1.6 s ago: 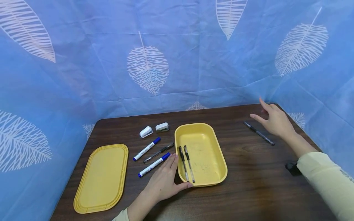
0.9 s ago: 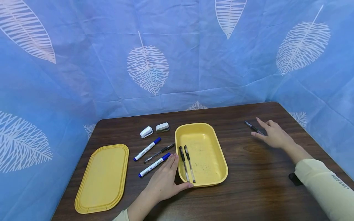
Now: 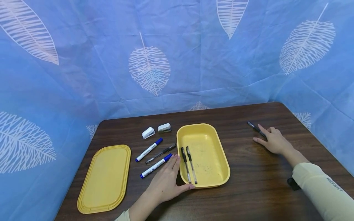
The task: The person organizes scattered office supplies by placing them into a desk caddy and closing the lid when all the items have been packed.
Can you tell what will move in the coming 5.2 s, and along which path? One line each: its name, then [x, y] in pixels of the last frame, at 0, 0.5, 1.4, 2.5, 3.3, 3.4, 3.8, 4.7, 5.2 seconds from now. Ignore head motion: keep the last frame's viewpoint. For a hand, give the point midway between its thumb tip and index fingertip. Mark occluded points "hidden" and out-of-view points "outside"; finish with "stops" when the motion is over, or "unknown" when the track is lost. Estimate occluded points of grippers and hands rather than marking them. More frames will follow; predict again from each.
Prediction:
black gel pen: [261, 132] [261, 132] [260, 131] [261, 132] [260, 130] [259, 130] [255, 124] [244, 114] [234, 114]
right hand: [260, 131] [260, 132] [264, 131] [264, 130] [263, 128] [263, 127] [259, 122] [248, 112] [239, 112]

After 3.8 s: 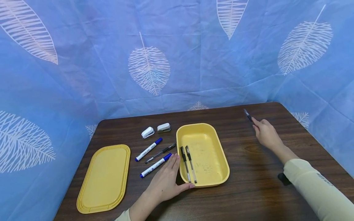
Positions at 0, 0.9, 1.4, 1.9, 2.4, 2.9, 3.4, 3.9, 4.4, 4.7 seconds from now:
black gel pen: [253, 124] [242, 114] [233, 113] [225, 113] [220, 117] [212, 122] [208, 127] [205, 135] [200, 150] [199, 156]
right hand: [258, 122] [246, 112] [238, 111] [230, 112] [224, 115] [217, 121] [213, 126] [209, 134] [205, 148] [203, 155]

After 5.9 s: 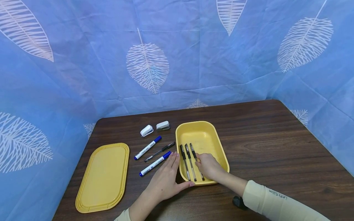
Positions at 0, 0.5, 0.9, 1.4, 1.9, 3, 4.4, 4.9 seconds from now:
right hand: [199, 158] [199, 158] [198, 158] [200, 158] [200, 152] [211, 150] [222, 166] [222, 166]

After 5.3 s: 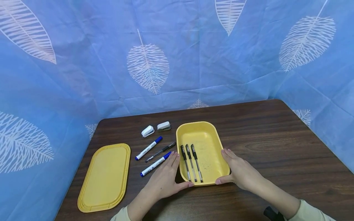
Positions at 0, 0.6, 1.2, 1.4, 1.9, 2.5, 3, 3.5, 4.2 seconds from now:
left hand: [190, 168] [174, 150] [160, 139] [160, 140] [163, 143] [166, 147] [165, 149] [165, 155] [163, 155]

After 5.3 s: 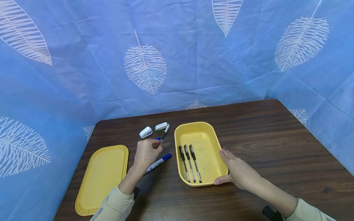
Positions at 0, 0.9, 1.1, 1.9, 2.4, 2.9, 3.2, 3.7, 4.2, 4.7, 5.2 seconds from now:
black gel pen: [161, 142] [176, 138] [182, 139] [196, 150] [202, 154] [203, 160] [205, 161] [211, 162] stops
left hand: [165, 144] [181, 140] [187, 141] [201, 151] [206, 155] [206, 164] [208, 164] [215, 165] [217, 162] stops

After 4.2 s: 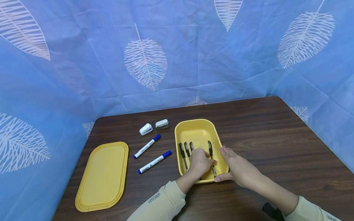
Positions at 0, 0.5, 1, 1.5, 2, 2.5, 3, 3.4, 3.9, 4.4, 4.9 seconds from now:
left hand: [218, 160] [217, 160] [216, 159] [209, 148] [197, 135] [183, 127] [162, 126] [156, 134] [156, 145] [159, 152] [159, 157]

